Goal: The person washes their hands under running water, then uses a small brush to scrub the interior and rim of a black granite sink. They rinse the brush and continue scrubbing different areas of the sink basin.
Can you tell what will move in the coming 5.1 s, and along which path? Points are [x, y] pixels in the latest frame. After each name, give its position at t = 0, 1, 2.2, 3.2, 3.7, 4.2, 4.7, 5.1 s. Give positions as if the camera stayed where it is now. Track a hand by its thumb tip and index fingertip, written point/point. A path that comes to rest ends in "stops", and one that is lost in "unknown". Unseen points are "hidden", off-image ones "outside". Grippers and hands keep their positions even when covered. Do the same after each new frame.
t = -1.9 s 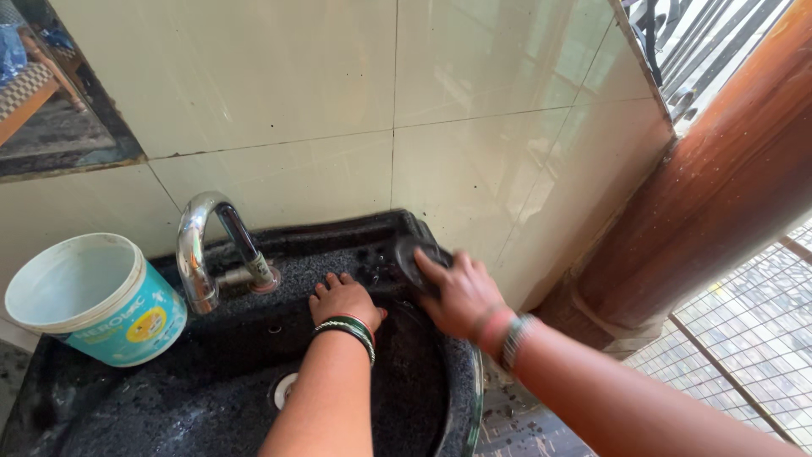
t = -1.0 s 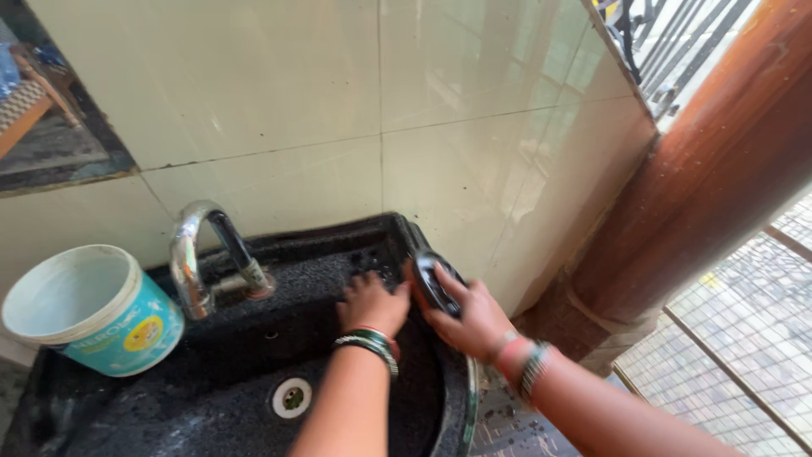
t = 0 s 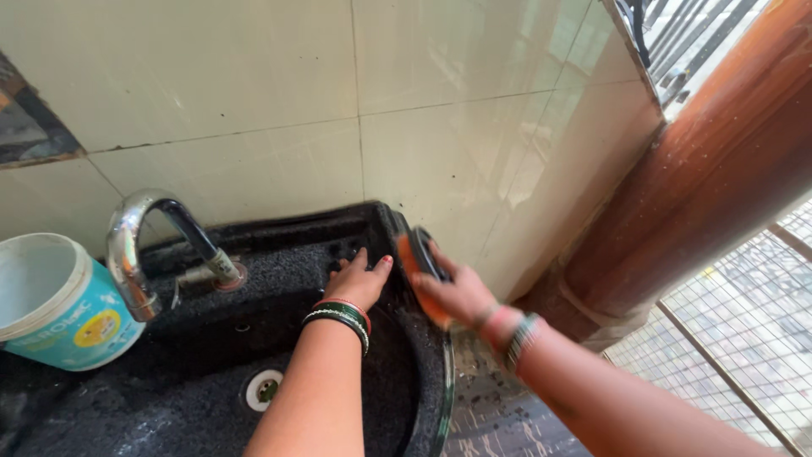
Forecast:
black oval scrub brush with orange bristles: [425, 269] [426, 271] [424, 284] [388, 288] [385, 290] [387, 304] [393, 323] [382, 317]
left hand: [389, 258]/[360, 247] [388, 276]/[365, 257] [377, 252]/[350, 250] [360, 280]/[334, 273] [358, 293]/[325, 282] [356, 305]/[319, 291] [343, 326]/[305, 308] [328, 350]/[292, 331]
right hand: [417, 281]/[432, 245] [419, 281]/[433, 243] [423, 321]/[417, 268] [401, 331]/[376, 277] [394, 334]/[368, 280] [399, 349]/[370, 298] [414, 369]/[377, 321] [408, 359]/[367, 319]

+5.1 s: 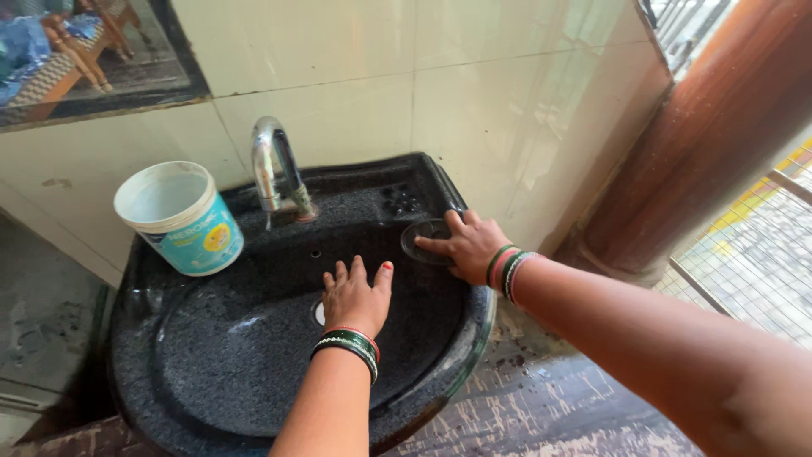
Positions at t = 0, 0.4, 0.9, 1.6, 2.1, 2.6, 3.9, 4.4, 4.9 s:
black oval scrub brush with orange bristles: [430, 240] [452, 238] [414, 234] [323, 252] [304, 250] [305, 238] [343, 213] stops
left hand: [388, 263]/[355, 255] [379, 263]/[345, 256] [350, 264]/[315, 259] [323, 269]/[288, 263] [311, 260]/[275, 252] [311, 254]/[277, 245] [329, 260]/[299, 245] [324, 248]/[296, 237] [323, 255]/[301, 237]
right hand: [452, 274]/[418, 242] [467, 271]/[436, 234] [437, 260]/[403, 234] [345, 279]/[309, 254] [333, 278]/[296, 251] [328, 271]/[294, 239] [346, 241]/[339, 202] [346, 242]/[347, 202] [338, 237]/[349, 196]

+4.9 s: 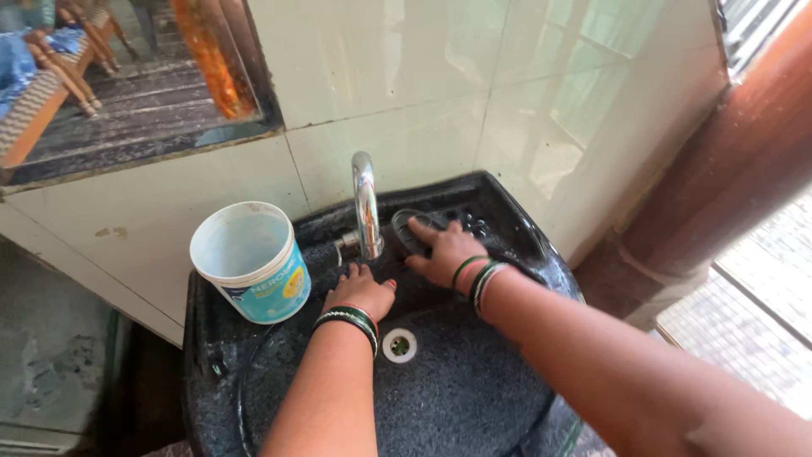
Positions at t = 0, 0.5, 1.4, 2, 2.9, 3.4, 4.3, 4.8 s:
black oval scrub brush with orange bristles: [416, 231] [410, 234] [414, 230] [413, 231] [412, 233] [410, 236] [439, 230] [434, 245]
turquoise and white plastic tub: [252, 263] [252, 263] [252, 263] [252, 263] [252, 263] [252, 263] [252, 263] [276, 259]
left hand: [390, 281]/[360, 262] [386, 281]/[361, 262] [387, 276]/[361, 262] [390, 276]/[363, 269] [382, 284]/[362, 265] [387, 289]/[363, 265] [350, 271]/[357, 252] [317, 278]/[312, 276]
right hand: [410, 262]/[414, 216] [405, 264]/[413, 218] [404, 263]/[417, 215] [407, 264]/[418, 216] [401, 265]/[413, 216] [400, 271]/[409, 221] [422, 256]/[442, 212] [417, 276]/[436, 230]

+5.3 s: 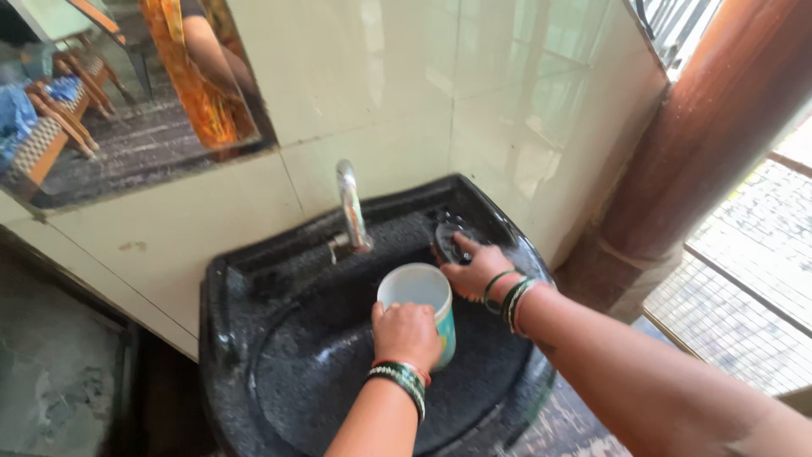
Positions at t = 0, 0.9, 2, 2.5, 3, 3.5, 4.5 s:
black oval scrub brush with orange bristles: [454, 245] [468, 232] [330, 273] [299, 269] [296, 276] [298, 287] [287, 297]
turquoise and white plastic tub: [419, 308] [423, 307] [463, 305] stops
left hand: [426, 322]/[427, 326] [405, 291]/[390, 289] [302, 273]/[267, 261] [285, 270]/[245, 256] [287, 272]/[244, 257] [281, 269]/[245, 258] [283, 267]/[249, 256]
right hand: [444, 270]/[460, 237] [461, 249]/[472, 215] [311, 304]/[337, 261] [284, 298]/[303, 261] [284, 316]/[303, 270] [287, 319]/[304, 268] [268, 338]/[287, 285]

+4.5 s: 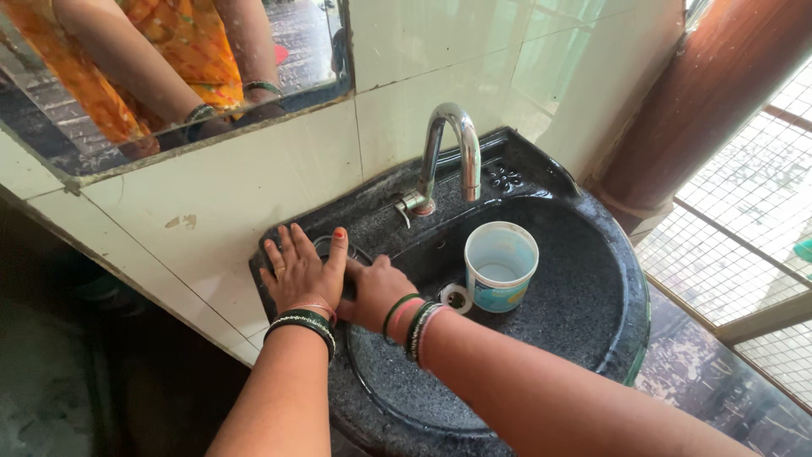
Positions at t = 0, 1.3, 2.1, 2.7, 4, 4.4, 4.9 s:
black oval scrub brush with orange bristles: [345, 265] [377, 234] [346, 251] [371, 240] [341, 280] [337, 251] [321, 257]
left hand: [343, 231]/[289, 224] [342, 232]/[288, 225] [342, 230]/[291, 224] [342, 230]/[291, 223] [338, 230]/[290, 222] [304, 238]/[265, 238] [283, 238]/[264, 245]
right hand: [333, 312]/[341, 253] [365, 270]/[380, 217] [346, 290]/[350, 238] [362, 283]/[370, 226] [328, 322]/[336, 271] [324, 293]/[339, 235] [306, 286]/[330, 242]

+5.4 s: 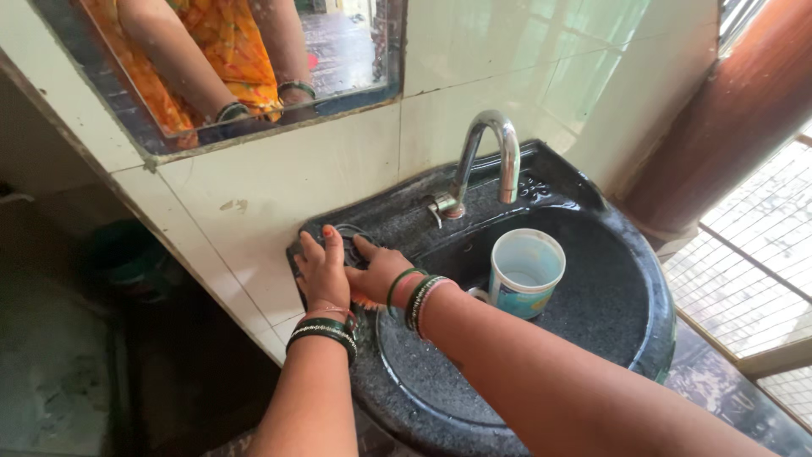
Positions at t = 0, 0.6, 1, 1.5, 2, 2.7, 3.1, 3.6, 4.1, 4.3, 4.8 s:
black oval scrub brush with orange bristles: [355, 253] [360, 268] [330, 250] [333, 263] [335, 270] [356, 233] [364, 217] [357, 221] [353, 229] [395, 208] [365, 224]
left hand: [328, 228]/[302, 233] [327, 229]/[303, 233] [276, 238]/[323, 224] [293, 246]/[292, 255] [295, 251]/[299, 254] [321, 236]/[315, 240] [346, 232]/[310, 235] [352, 233]/[312, 233] stops
right hand: [334, 272]/[361, 234] [353, 289]/[369, 252] [325, 281]/[343, 234] [328, 309]/[333, 249] [333, 314]/[338, 253] [346, 259]/[367, 215] [356, 250]/[371, 201] [354, 249]/[355, 205] [358, 257]/[353, 213] [377, 242]/[398, 192] [357, 259]/[367, 211]

